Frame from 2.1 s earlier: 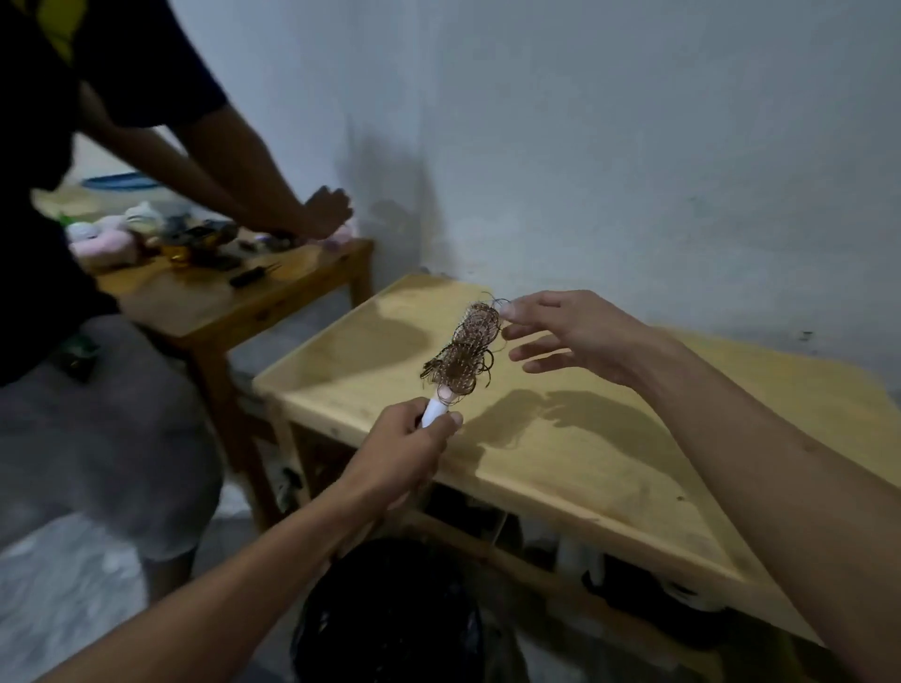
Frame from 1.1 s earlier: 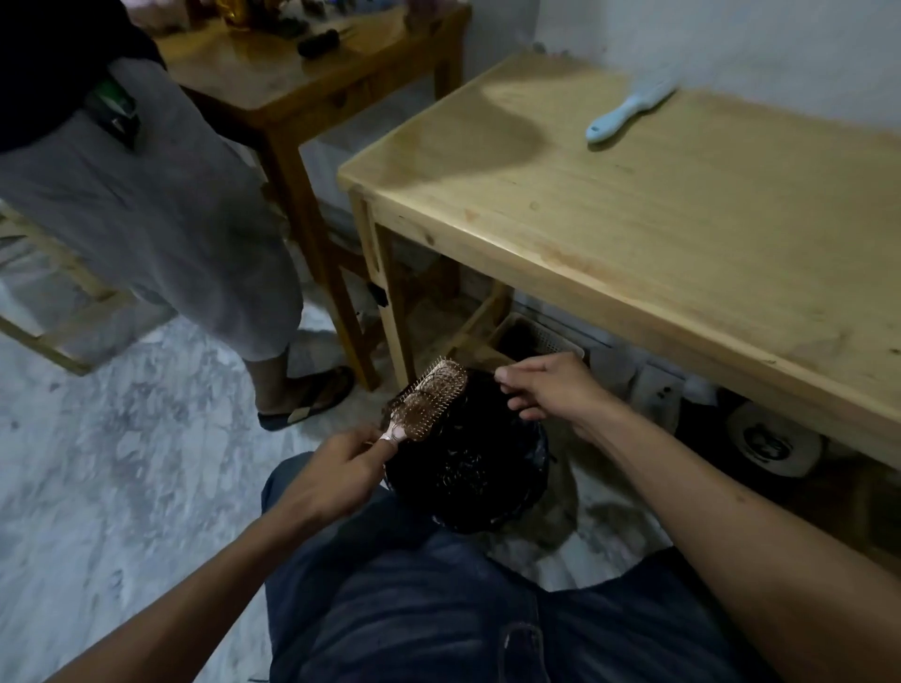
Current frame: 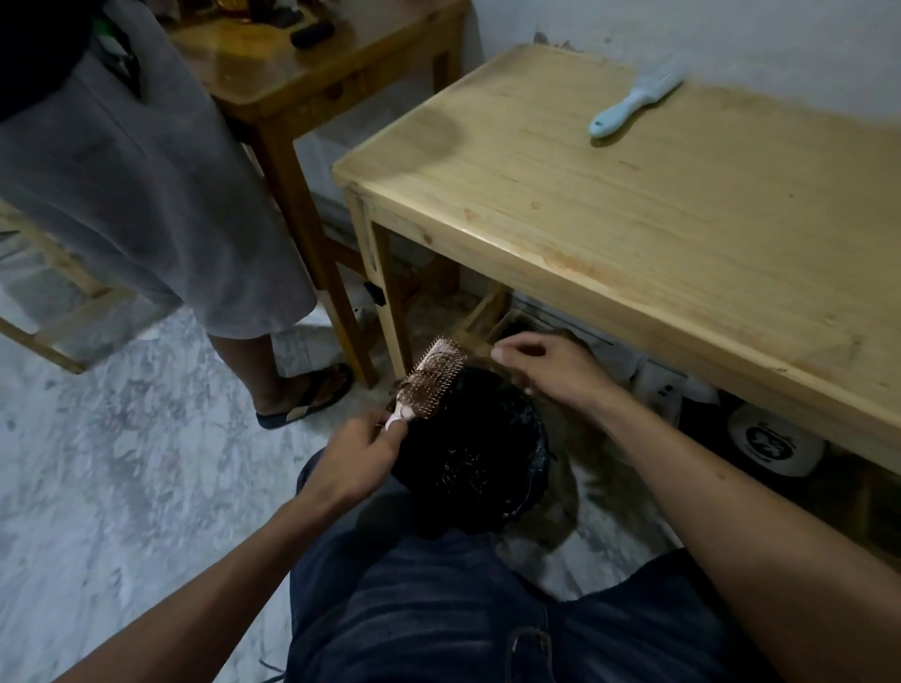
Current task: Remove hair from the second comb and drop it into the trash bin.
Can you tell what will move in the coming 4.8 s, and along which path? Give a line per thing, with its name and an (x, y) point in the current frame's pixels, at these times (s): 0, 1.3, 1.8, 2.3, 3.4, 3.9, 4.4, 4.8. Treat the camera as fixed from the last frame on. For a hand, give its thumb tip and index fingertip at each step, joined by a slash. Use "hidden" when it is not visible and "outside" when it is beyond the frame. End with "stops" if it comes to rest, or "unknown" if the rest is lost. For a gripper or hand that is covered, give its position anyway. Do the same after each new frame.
pale pink hairbrush: (424, 384) (395, 359) (428, 347) (363, 327) (381, 325) (417, 330) (395, 331) (426, 328)
tangled brown hair: (425, 383) (399, 358) (436, 347) (370, 320) (390, 315) (434, 333) (404, 316) (442, 314)
left hand: (401, 412)/(399, 440) (382, 393)/(386, 416) (408, 380)/(409, 403) (361, 362)/(365, 391) (376, 360)/(377, 388) (402, 365)/(402, 374) (385, 366)/(390, 387) (410, 365)/(413, 375)
right hand: (496, 351)/(492, 353) (515, 370)/(505, 352) (451, 375)/(450, 383) (495, 403)/(497, 412) (481, 396)/(475, 386) (454, 360)/(453, 362) (480, 383)/(475, 389) (462, 358)/(466, 339)

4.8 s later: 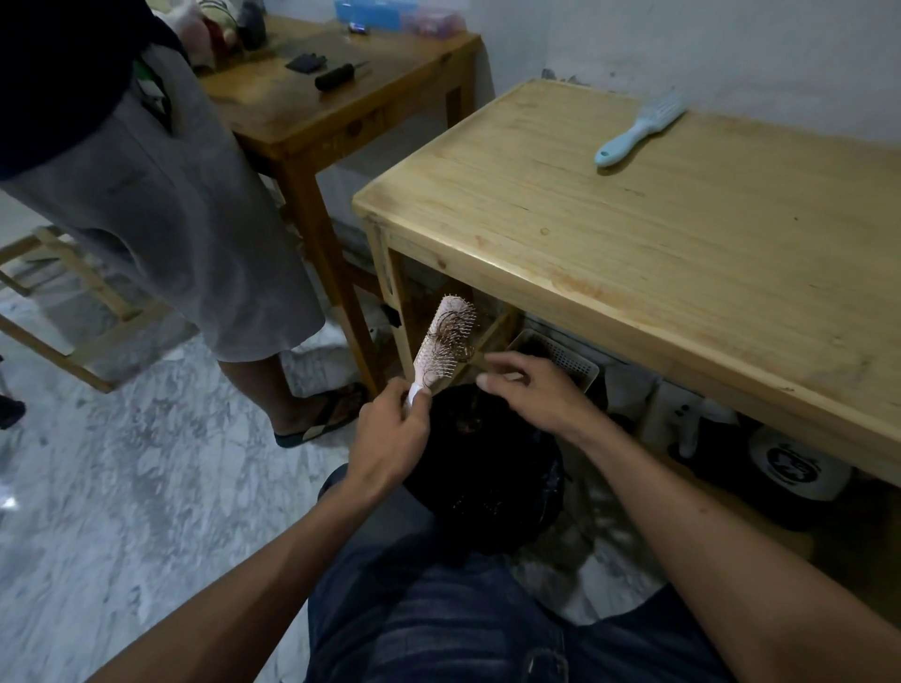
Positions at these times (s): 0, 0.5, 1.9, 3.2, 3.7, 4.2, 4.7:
pale pink hairbrush: (439, 349) (384, 346) (406, 359) (441, 355) (413, 350) (441, 348) (414, 345)
tangled brown hair: (455, 335) (388, 323) (419, 345) (454, 345) (422, 337) (455, 338) (427, 328)
left hand: (424, 384)/(427, 394) (384, 379)/(392, 403) (398, 405)/(394, 399) (418, 398)/(423, 406) (395, 394)/(403, 406) (414, 392)/(417, 396) (396, 387)/(400, 389)
right hand: (475, 378)/(478, 359) (498, 381)/(498, 386) (492, 398)/(481, 382) (482, 317)/(486, 333) (508, 393)/(506, 384) (463, 382)/(461, 383) (510, 360)/(500, 371)

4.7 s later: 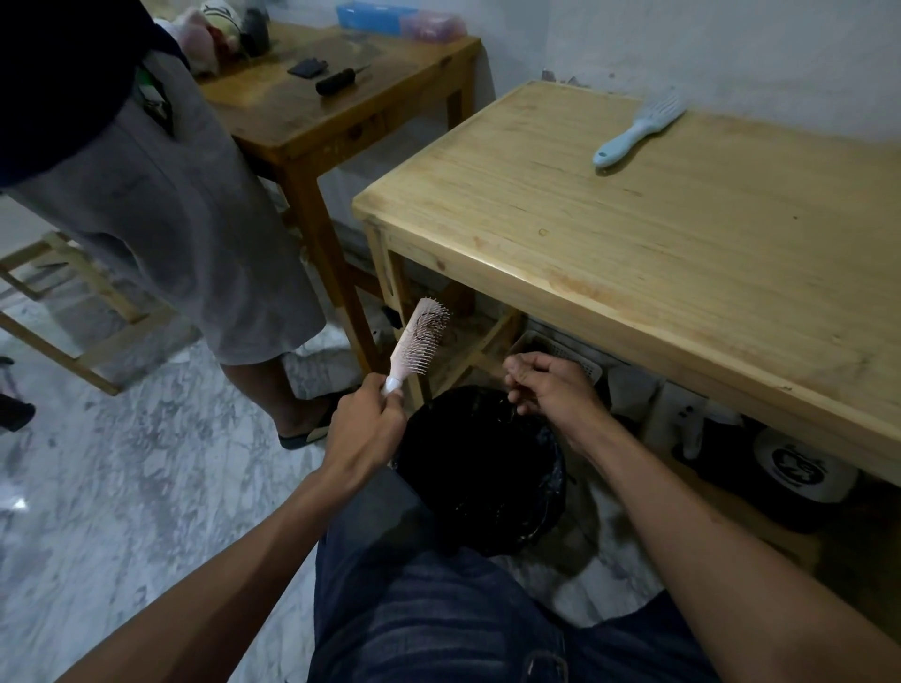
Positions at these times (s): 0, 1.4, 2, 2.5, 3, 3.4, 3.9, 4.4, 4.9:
pale pink hairbrush: (414, 346) (439, 350) (443, 352) (444, 394) (451, 375) (455, 370) (432, 377) (437, 372) (395, 377)
tangled brown hair: (427, 330) (455, 335) hidden hidden hidden hidden hidden hidden hidden
left hand: (396, 388)/(400, 391) (417, 393)/(412, 393) (416, 394)/(410, 390) (418, 426)/(411, 406) (417, 410)/(418, 419) (421, 407)/(424, 421) (401, 406)/(405, 412) (395, 395)/(392, 416) (373, 396)/(359, 400)
right hand: (509, 361)/(499, 373) (470, 366)/(468, 373) (473, 359)/(478, 318) (456, 374)/(456, 374) (509, 324)/(490, 341) (474, 377)/(476, 390) (487, 408)/(487, 373) (482, 379)/(473, 377) (496, 368)/(482, 369)

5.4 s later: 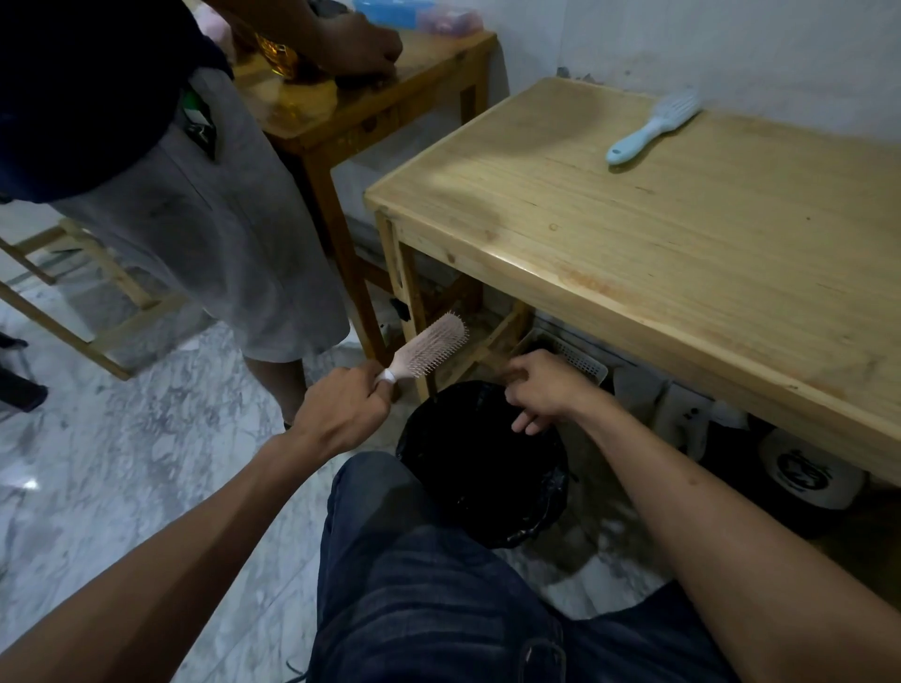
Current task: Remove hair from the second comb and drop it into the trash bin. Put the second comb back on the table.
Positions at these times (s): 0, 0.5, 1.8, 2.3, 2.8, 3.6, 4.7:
pale pink hairbrush: (422, 351) (442, 359) (441, 388) (404, 375) (406, 365) (398, 358) (510, 185)
left hand: (390, 375)/(384, 389) (409, 389)/(404, 397) (410, 418)/(397, 431) (383, 403)/(366, 409) (379, 397)/(369, 403) (368, 395)/(360, 389) (467, 271)/(468, 229)
right hand: (511, 391)/(503, 365) (483, 350)/(480, 358) (482, 374)/(480, 365) (515, 371)/(511, 381) (506, 369)/(503, 388) (494, 370)/(486, 374) (546, 168)/(534, 190)

